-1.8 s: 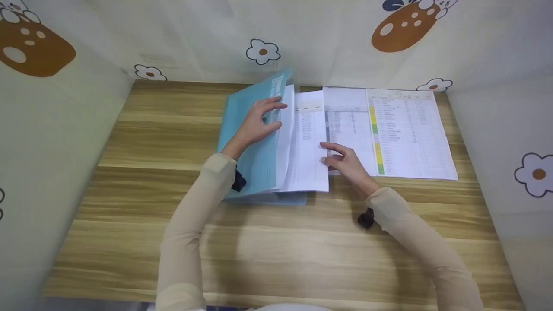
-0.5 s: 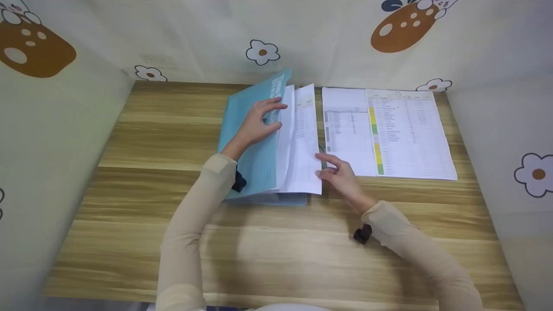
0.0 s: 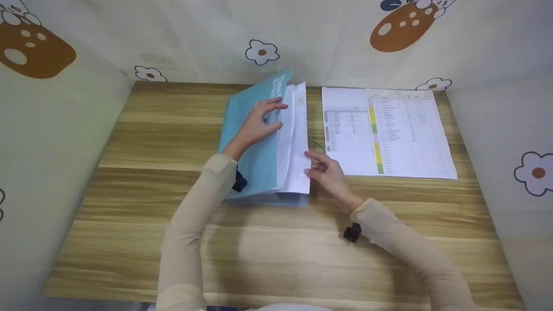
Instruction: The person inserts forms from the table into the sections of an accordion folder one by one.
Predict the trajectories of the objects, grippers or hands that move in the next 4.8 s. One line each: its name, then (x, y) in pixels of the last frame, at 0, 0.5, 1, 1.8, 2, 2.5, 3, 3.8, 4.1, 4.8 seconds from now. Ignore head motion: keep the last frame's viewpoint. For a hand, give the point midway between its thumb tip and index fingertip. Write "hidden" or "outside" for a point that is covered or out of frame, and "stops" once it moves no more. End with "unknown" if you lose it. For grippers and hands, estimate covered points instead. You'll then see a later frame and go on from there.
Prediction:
white printed form: (297, 141) (295, 144) (293, 148) (290, 155) (289, 155) hidden hidden hidden hidden hidden
right hand: (302, 165) (293, 165) (290, 168) (286, 168) (286, 168) (309, 150) (352, 133) (415, 129) (431, 138) (437, 150)

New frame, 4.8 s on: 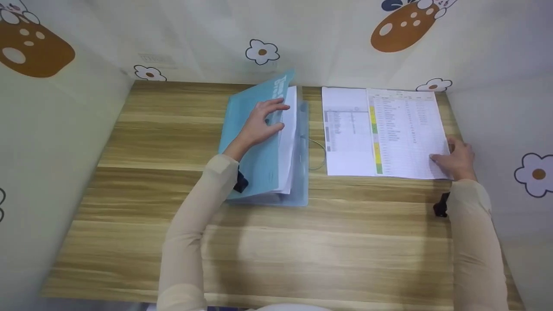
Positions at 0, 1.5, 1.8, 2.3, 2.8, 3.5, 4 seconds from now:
form with yellow and green stripe: (410, 134) (411, 134) (413, 131) (413, 125) (395, 122) (372, 120) (387, 116)
blue accordion folder: (260, 146) (260, 146) (260, 146) (260, 145) (259, 145) (260, 147) (271, 152)
left hand: (283, 118) (282, 118) (283, 118) (283, 118) (282, 118) (282, 118) (295, 122)
right hand: (437, 150) (433, 151) (438, 144) (442, 140) (423, 144) (393, 147) (392, 148)

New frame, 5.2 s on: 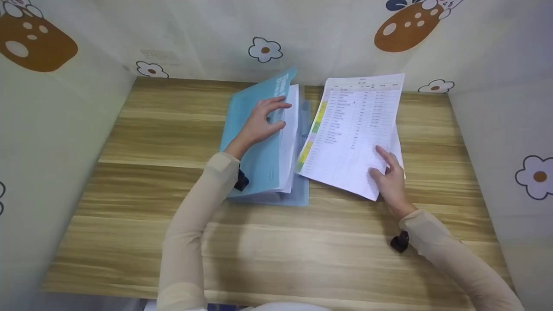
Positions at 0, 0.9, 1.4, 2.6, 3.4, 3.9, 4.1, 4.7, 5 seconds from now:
form with yellow and green stripe: (351, 133) (331, 138) (321, 138) (311, 141) (306, 143) (304, 147) stops
right hand: (370, 161) (353, 161) (344, 157) (319, 160) (308, 163) (302, 166) (300, 166) (304, 167) (307, 173)

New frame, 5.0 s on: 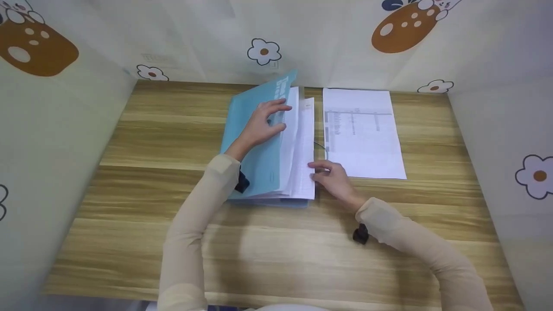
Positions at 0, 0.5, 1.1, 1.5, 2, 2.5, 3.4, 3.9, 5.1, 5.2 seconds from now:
right hand: (307, 174) (300, 171) (295, 172) (292, 171) (292, 170) (323, 148) (382, 139) (389, 145) (387, 149) (386, 150)

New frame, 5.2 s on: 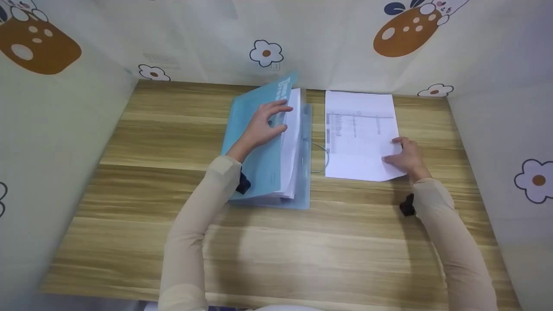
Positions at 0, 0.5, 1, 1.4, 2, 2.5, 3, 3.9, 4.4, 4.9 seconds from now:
form with gray table: (363, 136) (365, 135) (368, 133) (368, 130) (378, 126) (366, 129) (360, 133) (348, 138) (348, 141) (347, 143)
right hand: (387, 153) (389, 152) (390, 151) (392, 152) (405, 149) (392, 157) (384, 160) (374, 163) (373, 167) (374, 169)

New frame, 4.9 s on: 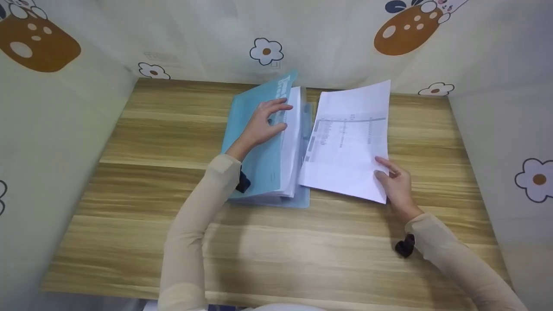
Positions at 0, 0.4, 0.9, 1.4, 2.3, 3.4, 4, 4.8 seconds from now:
form with gray table: (347, 142) (341, 142) (333, 145) (327, 144) (315, 147) (307, 153) (307, 153) (302, 151)
right hand: (374, 168) (369, 168) (362, 169) (353, 165) (325, 166) (307, 169) (310, 179) (302, 178)

